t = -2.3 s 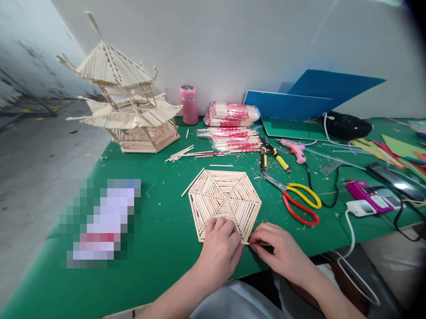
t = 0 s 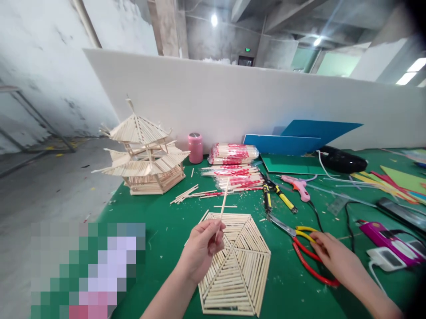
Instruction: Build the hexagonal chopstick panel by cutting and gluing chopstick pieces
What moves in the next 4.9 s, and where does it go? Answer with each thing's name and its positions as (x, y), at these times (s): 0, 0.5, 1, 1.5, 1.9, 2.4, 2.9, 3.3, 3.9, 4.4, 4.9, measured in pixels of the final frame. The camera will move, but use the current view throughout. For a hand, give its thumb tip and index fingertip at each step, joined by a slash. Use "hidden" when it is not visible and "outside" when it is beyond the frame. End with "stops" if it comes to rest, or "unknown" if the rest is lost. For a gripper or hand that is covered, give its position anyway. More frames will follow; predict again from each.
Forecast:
red and yellow scissors: (301, 243) (285, 248) (265, 254) (254, 254) (257, 258) (259, 261) (256, 257) (255, 253) stops
long wooden chopstick: (222, 209) (218, 208) (221, 209) (230, 215) (237, 223) (242, 229) (241, 230) (238, 227) stops
left hand: (221, 220)/(223, 229) (215, 223)/(219, 232) (217, 226)/(220, 235) (224, 232)/(222, 242) (226, 236)/(227, 247) (224, 242)/(227, 255) (223, 245)/(227, 251) (220, 242)/(225, 246) (219, 238)/(224, 246) (220, 242)/(224, 250) (219, 241)/(223, 250)

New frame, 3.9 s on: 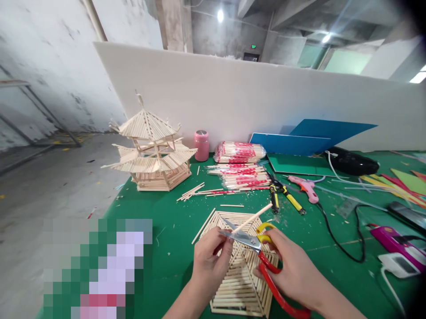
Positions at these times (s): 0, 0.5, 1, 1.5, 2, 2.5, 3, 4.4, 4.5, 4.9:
red and yellow scissors: (262, 252) (262, 254) (262, 255) (269, 258) (267, 259) (271, 261) (270, 260) (273, 268) (273, 268) (272, 263)
long wooden chopstick: (245, 224) (247, 225) (247, 226) (250, 227) (250, 227) (252, 227) (252, 226) (256, 231) (255, 229) (252, 228)
left hand: (230, 238)/(235, 246) (231, 242)/(235, 250) (230, 240)/(234, 250) (237, 243)/(241, 251) (236, 242)/(239, 253) (242, 244)/(245, 254) (242, 243)/(245, 251) (247, 248)/(247, 258) (247, 247)/(247, 256) (244, 244)/(245, 249)
right hand: (257, 268)/(261, 246) (258, 271)/(264, 256) (259, 269)/(265, 259) (264, 272)/(263, 253) (263, 270)/(262, 256) (266, 274)/(264, 260) (263, 279)/(262, 247) (268, 285)/(266, 264) (267, 282)/(266, 269) (264, 282)/(265, 258)

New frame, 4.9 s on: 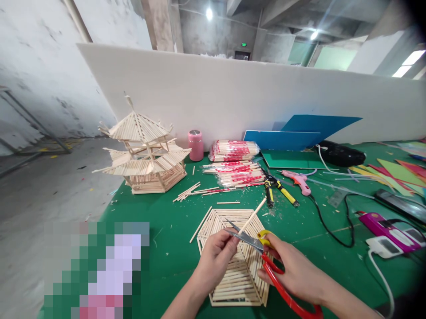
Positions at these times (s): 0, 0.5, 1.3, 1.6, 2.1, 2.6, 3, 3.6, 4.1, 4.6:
red and yellow scissors: (268, 254) (268, 256) (281, 251) (303, 246) (312, 253) stops
long wooden chopstick: (247, 222) (248, 223) (223, 206) (234, 214) (247, 242) (235, 238) (189, 251) (198, 243) (179, 258) (157, 275)
short wooden chopstick piece: hidden hidden hidden hidden hidden hidden (243, 230) (264, 233) (251, 227) (217, 227)
left hand: (240, 238)/(241, 243) (239, 239)/(241, 246) (221, 222)/(225, 227) (228, 229)/(232, 234) (238, 245)/(241, 245) (232, 242)/(235, 241) (223, 232)/(225, 233) (228, 236)/(234, 228) (230, 255)/(239, 244) (199, 262)/(204, 253)
right hand: (260, 273)/(261, 250) (262, 268)/(261, 257) (277, 260)/(276, 242) (304, 252)/(307, 236) (274, 244)/(265, 231) (246, 239)/(240, 236) (248, 230)/(246, 239) (262, 219)/(257, 219) (246, 215)/(243, 214) (217, 234)/(212, 230)

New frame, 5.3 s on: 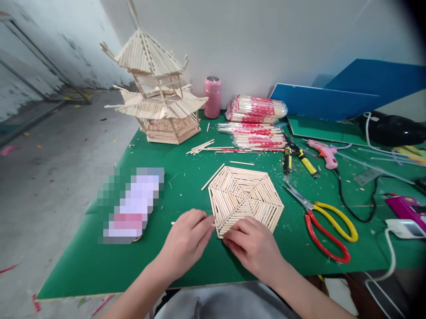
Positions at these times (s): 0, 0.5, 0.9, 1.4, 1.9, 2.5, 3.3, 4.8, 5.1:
long wooden chopstick: (174, 223) (204, 240) (204, 238) (204, 238) (201, 232) (237, 252) (241, 253) (236, 239) (236, 239)
short wooden chopstick piece: (223, 237) (231, 239) (242, 240) (242, 239) (264, 228) (251, 178) (192, 162) stops
left hand: (211, 226)/(216, 221) (219, 241)/(223, 241) (218, 239)/(224, 241) (218, 241)/(224, 240) (213, 240)/(225, 224) (245, 261)/(255, 242) (239, 253)/(241, 244) (216, 238)/(221, 236) (217, 237)/(223, 239)
right hand: (228, 238)/(224, 241) (235, 243)/(229, 237) (267, 251)/(267, 243) (258, 246)/(256, 243) (271, 230)/(268, 230) (255, 176)/(254, 178) (215, 163)/(210, 163) (261, 247)/(252, 243) (260, 247)/(252, 243)

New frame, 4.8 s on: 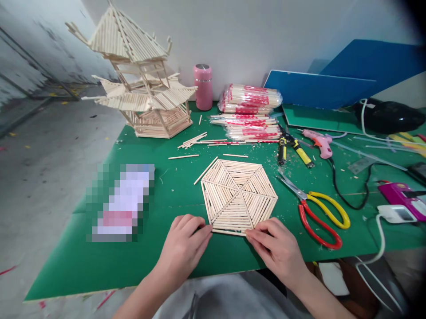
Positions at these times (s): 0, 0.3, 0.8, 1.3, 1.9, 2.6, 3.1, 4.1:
right hand: (253, 239)/(245, 235) (253, 239)/(244, 235) (265, 240)/(261, 233) (263, 238)/(257, 237) stops

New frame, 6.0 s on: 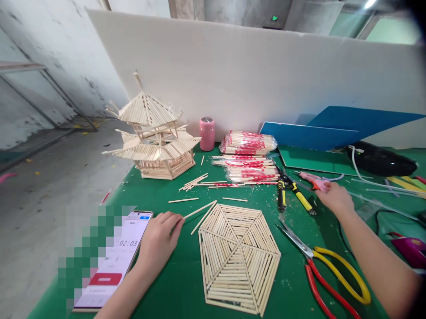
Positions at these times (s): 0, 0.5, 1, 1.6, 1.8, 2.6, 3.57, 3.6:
pink hot glue gun: (317, 182) (327, 183) (340, 184) (322, 190) (303, 199) (287, 210) (266, 216) (266, 216)
long wooden chopstick: (198, 210) (209, 280) (238, 282) (224, 241) (220, 233) (205, 208) (213, 207) (212, 208)
left hand: (184, 222)/(184, 224) (185, 279)/(190, 281) (215, 277)/(216, 286) (209, 243)/(210, 244) (221, 208)/(220, 209) (205, 208)/(202, 211) (208, 216)/(207, 219) (207, 216)/(207, 219)

